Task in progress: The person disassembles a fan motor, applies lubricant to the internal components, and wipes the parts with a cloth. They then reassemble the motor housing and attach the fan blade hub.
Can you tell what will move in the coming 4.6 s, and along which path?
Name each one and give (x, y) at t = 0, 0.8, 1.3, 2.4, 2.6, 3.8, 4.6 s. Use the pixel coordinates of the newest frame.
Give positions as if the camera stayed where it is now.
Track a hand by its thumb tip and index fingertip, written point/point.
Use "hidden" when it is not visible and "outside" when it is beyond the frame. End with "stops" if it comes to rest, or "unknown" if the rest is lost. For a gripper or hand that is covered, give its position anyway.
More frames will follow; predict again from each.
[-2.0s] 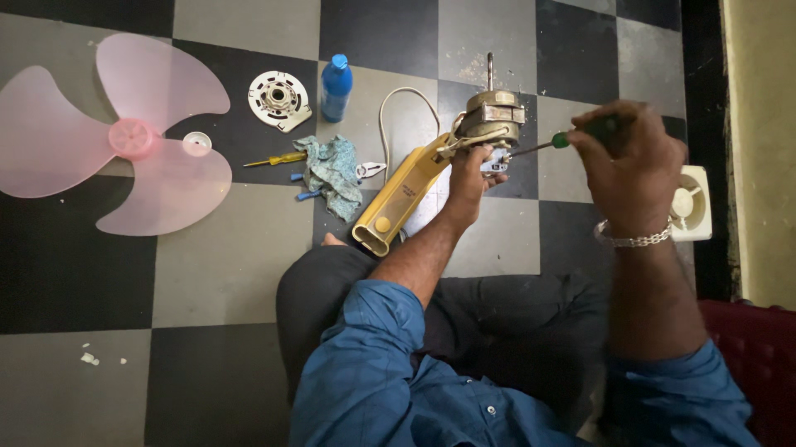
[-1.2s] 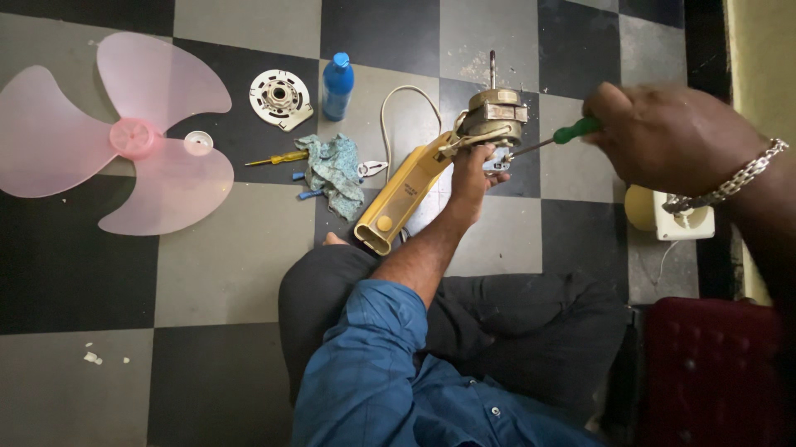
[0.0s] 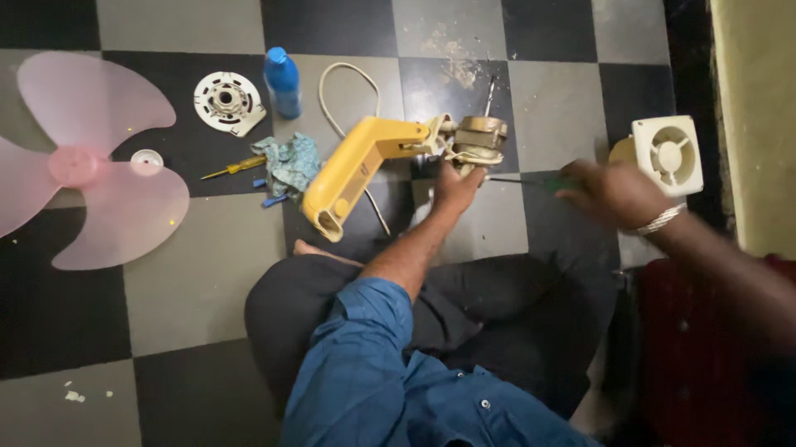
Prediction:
green-handled screwdriver: (542, 183) (500, 203) (503, 206) (500, 202) stops
fan motor with yellow stand: (398, 139) (389, 139) (388, 139) (386, 141) (384, 143) (384, 146) (380, 150)
left hand: (484, 168)/(469, 147) (464, 175)/(436, 155) (463, 175)/(428, 154) (462, 178)/(422, 158) (461, 179)/(426, 159) (461, 176)/(430, 163) (457, 180)/(422, 162)
right hand: (568, 198)/(574, 179) (504, 202)/(508, 209) (499, 218)/(506, 207) (500, 214)/(508, 209) (497, 213)/(501, 210) (494, 205)/(497, 208) (493, 212)/(497, 204)

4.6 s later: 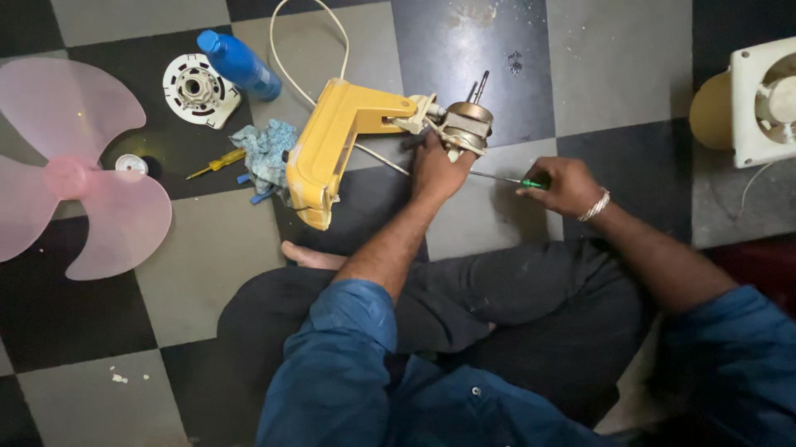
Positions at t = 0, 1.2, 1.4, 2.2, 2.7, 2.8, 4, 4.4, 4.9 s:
green-handled screwdriver: (522, 183) (515, 192) (505, 178) (504, 180) (514, 186) (517, 186) (518, 182) (528, 175) (528, 175)
fan motor with yellow stand: (379, 114) (377, 112) (377, 114) (376, 114) (377, 113) (376, 112) (386, 119) (407, 106) (459, 66)
left hand: (474, 149)/(434, 124) (476, 148)/(436, 127) (473, 149)/(436, 125) (474, 149)/(434, 126) (476, 147)/(439, 125) (476, 147)/(436, 125) (478, 159)/(440, 128) (501, 171)/(466, 124) (530, 166)/(520, 106)
right hand: (517, 191)/(525, 179) (509, 202)/(504, 184) (531, 190)/(505, 177) (536, 190)/(500, 178) (513, 189)/(501, 177) (514, 198)/(506, 179) (527, 194)/(523, 175) (529, 131)/(538, 118) (558, 111)/(546, 109)

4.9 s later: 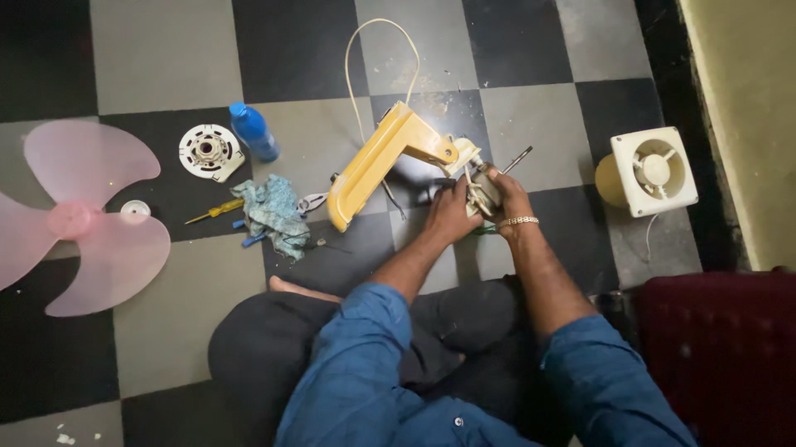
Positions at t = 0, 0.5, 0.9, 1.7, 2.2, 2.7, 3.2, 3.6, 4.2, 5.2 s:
fan motor with yellow stand: (419, 144) (457, 124) (458, 122) stops
blue-green patterned cloth: (274, 212) (274, 212) (274, 212) (246, 205) (313, 176) (425, 201) (518, 172) (513, 173) (417, 227) (397, 249)
blue-handled pliers: (306, 205) (306, 205) (306, 205) (306, 205) (306, 205) (306, 205) (260, 214) (244, 226) stops
left hand: (479, 216)/(466, 172) (513, 190)/(497, 147) (512, 183)/(498, 149) (290, 189)/(282, 181) (327, 170)/(304, 158) (448, 196)/(424, 161) (290, 182)/(292, 178) (278, 192)/(273, 189) (358, 218)/(360, 214) (409, 196)/(408, 203)
right hand: (493, 172)/(485, 172) (527, 145)/(518, 144) (527, 142)/(520, 142) (527, 159)/(496, 125) (541, 198)/(470, 160) (441, 209)/(419, 187) (566, 145)/(542, 134) (550, 152)/(530, 143) (435, 197)/(422, 197) (405, 224)/(395, 228)

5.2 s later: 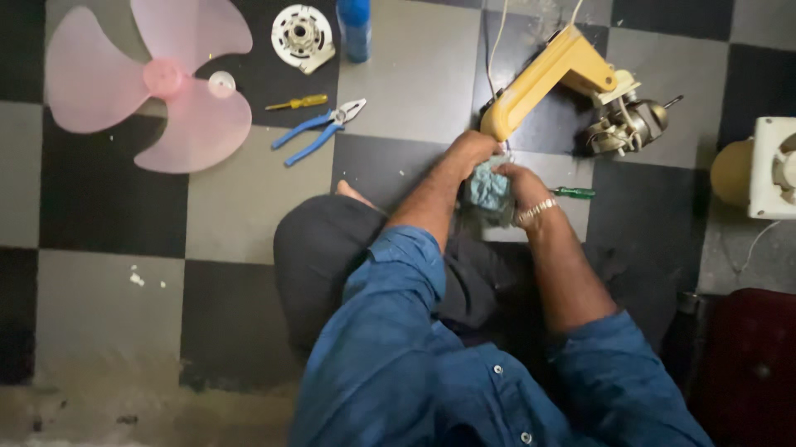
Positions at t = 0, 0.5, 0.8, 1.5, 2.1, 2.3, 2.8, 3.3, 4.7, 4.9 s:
blue-green patterned cloth: (489, 189) (563, 197) (562, 165) (574, 136) (702, 141) (733, 162) (606, 126) (588, 145) (609, 151) (640, 155)
left hand: (501, 143)/(496, 151) (505, 127)/(498, 131) (556, 148)/(551, 146) (549, 153)/(546, 154) (565, 134)/(563, 129) (566, 129)/(561, 129) (565, 166)/(565, 166) (559, 136)/(558, 139) (565, 166)/(559, 166) (551, 159)/(546, 159)
right hand: (496, 168)/(483, 171) (568, 165)/(555, 171) (574, 130)/(567, 134) (566, 131)/(556, 127) (742, 149)/(725, 133) (784, 167)/(753, 143) (603, 129)/(602, 126) (639, 132)/(604, 117) (673, 125)/(634, 122) (755, 137)/(701, 135)

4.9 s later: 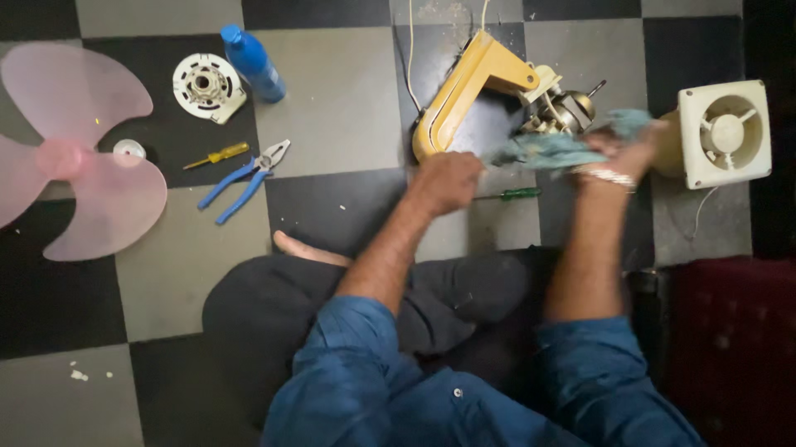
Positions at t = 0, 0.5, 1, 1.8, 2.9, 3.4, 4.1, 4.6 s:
fan motor with yellow stand: (501, 68) (501, 68) (501, 68) (501, 68) (501, 68) (501, 68) (510, 78) (520, 63)
blue-green patterned cloth: (572, 147) (489, 135) (521, 137) (626, 147) (603, 128) (677, 160) (651, 155) (627, 151)
left hand: (481, 172)/(477, 173) (477, 159)/(477, 158) (489, 174)/(480, 178) (459, 137)/(466, 132) (474, 157)/(463, 166) (489, 109)/(489, 101) (455, 148)/(415, 134) (459, 121)/(435, 96)
right hand: (674, 116)/(626, 119) (506, 143)/(486, 138) (537, 130)/(530, 126) (704, 138)/(683, 126) (732, 122)/(686, 121) outside/(758, 172) (780, 173)/(737, 144) (754, 165)/(708, 140)

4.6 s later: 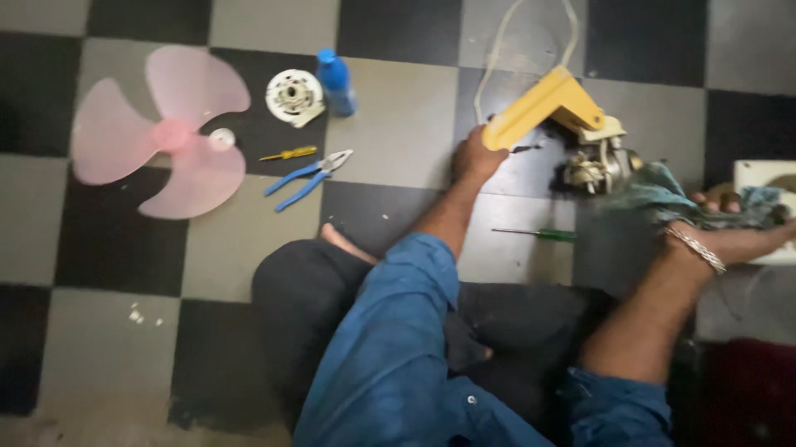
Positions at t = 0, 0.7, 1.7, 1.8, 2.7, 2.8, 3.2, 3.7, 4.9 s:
fan motor with yellow stand: (568, 104) (555, 90) stops
blue-green patterned cloth: (672, 199) (625, 174) (552, 183) (552, 187) (535, 193) (535, 194) (540, 194) (522, 210) (506, 242)
white round motor cover plate: (294, 97) (290, 89) (310, 150) (367, 165) (434, 195) (434, 195) (434, 195) (440, 200) (521, 200)
left hand: (507, 152)/(488, 128) (293, 100)/(289, 95) (316, 142)/(293, 134) (364, 165)/(346, 152) (418, 157)/(425, 146) (417, 157)/(424, 149) (417, 156)/(419, 155) (430, 201)/(440, 188) (512, 215)/(511, 184)
right hand: outside/(760, 197) (724, 170)/(658, 156) (579, 161)/(575, 141) (577, 166)/(573, 147) (545, 178)/(542, 159) (544, 178)/(543, 158) (549, 175)/(545, 157) (513, 194)/(525, 172) (556, 161)/(500, 170)

